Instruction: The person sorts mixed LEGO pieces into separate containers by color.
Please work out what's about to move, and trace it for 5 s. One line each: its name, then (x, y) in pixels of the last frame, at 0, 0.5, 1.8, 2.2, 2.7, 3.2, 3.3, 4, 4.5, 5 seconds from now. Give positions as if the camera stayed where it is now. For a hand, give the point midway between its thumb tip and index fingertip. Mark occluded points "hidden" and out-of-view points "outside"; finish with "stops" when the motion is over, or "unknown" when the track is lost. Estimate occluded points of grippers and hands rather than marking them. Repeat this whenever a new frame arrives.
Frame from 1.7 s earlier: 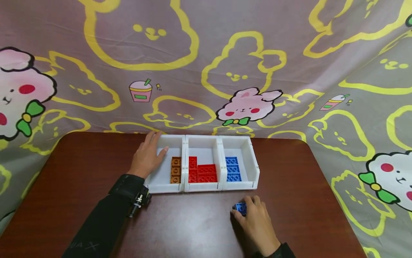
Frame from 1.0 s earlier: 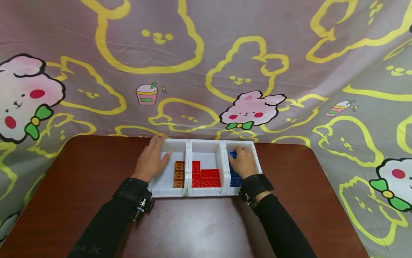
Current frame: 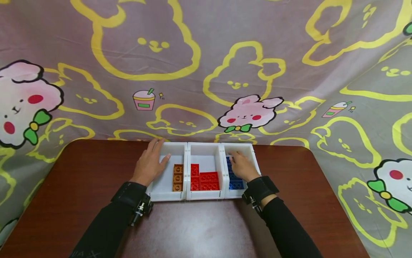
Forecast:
orange square LEGO brick: (178, 168) (178, 168) (179, 169) (179, 169) (179, 168) (177, 161) (176, 161) (175, 165) (179, 164) (180, 158)
left hand: (163, 147) (163, 148) (173, 168) stops
right hand: (227, 155) (245, 153) stops

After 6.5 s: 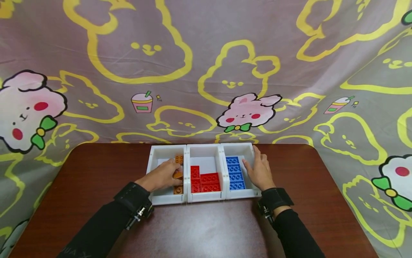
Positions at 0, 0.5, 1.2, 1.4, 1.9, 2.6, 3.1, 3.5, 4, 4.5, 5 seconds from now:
orange square LEGO brick: (178, 190) (178, 190) (178, 190) (178, 190) (178, 190) (178, 190) (178, 190) (178, 187) (177, 182) (176, 181) (178, 176)
left hand: (178, 178) (179, 174) (177, 177) (179, 176) (178, 175) (175, 169) (174, 184) (177, 192) (176, 187) (176, 190) (175, 182)

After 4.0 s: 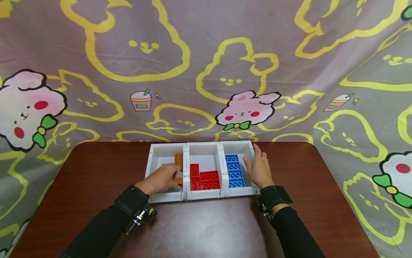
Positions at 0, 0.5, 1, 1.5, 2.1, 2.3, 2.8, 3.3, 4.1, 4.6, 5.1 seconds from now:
long red LEGO brick: (208, 176) (208, 176) (208, 176) (208, 176) (208, 176) (208, 176) (208, 176) (205, 176) (203, 166) (202, 160) (204, 157)
left hand: (176, 185) (176, 188) (175, 180) (173, 176) (162, 147) stops
right hand: (246, 151) (246, 151) (246, 151) (246, 151) (247, 151) (246, 151) (204, 165) (201, 179) (198, 162) (202, 163) (207, 162)

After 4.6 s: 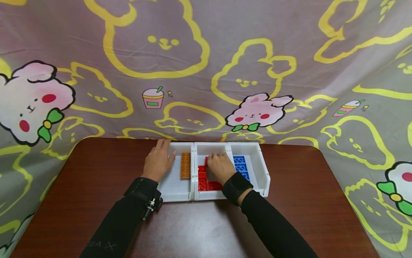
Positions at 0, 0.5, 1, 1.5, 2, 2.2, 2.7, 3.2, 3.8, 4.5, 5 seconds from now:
long red LEGO brick: (215, 186) (215, 186) (215, 186) (213, 185) (211, 172) (211, 174) (210, 177) (209, 181) (213, 185) stops
short red LEGO brick: (202, 171) (202, 171) (202, 171) (202, 171) (202, 171) (202, 171) (202, 171) (202, 171) (202, 171) (202, 171) (201, 163)
right hand: (209, 163) (214, 162) (211, 183) (210, 186) (205, 171) (205, 172) (204, 176) (207, 173) (214, 171) (203, 170) (197, 163)

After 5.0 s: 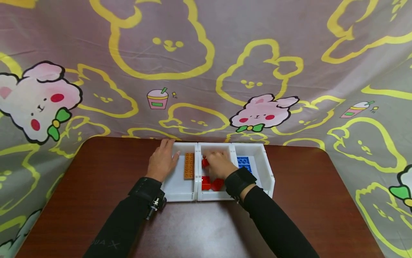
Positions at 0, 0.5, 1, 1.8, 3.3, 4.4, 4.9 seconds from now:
right hand: (201, 163) (203, 155) (203, 168) (201, 165) (205, 164) (201, 164) (202, 171)

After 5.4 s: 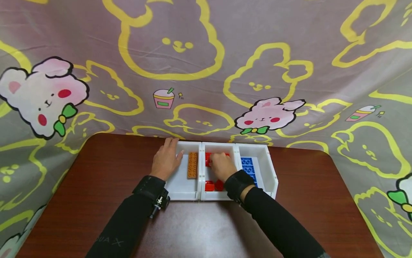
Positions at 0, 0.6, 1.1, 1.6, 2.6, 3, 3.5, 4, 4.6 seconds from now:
long red LEGO brick: (219, 186) (219, 186) (219, 186) (219, 186) (219, 185) (217, 179) (219, 166) stops
short red LEGO brick: (210, 186) (209, 183) (209, 180) (210, 177) (209, 172) stops
right hand: (209, 164) (204, 184) (203, 179) (207, 177) (214, 183) (218, 175) (216, 177) (210, 173) (238, 156)

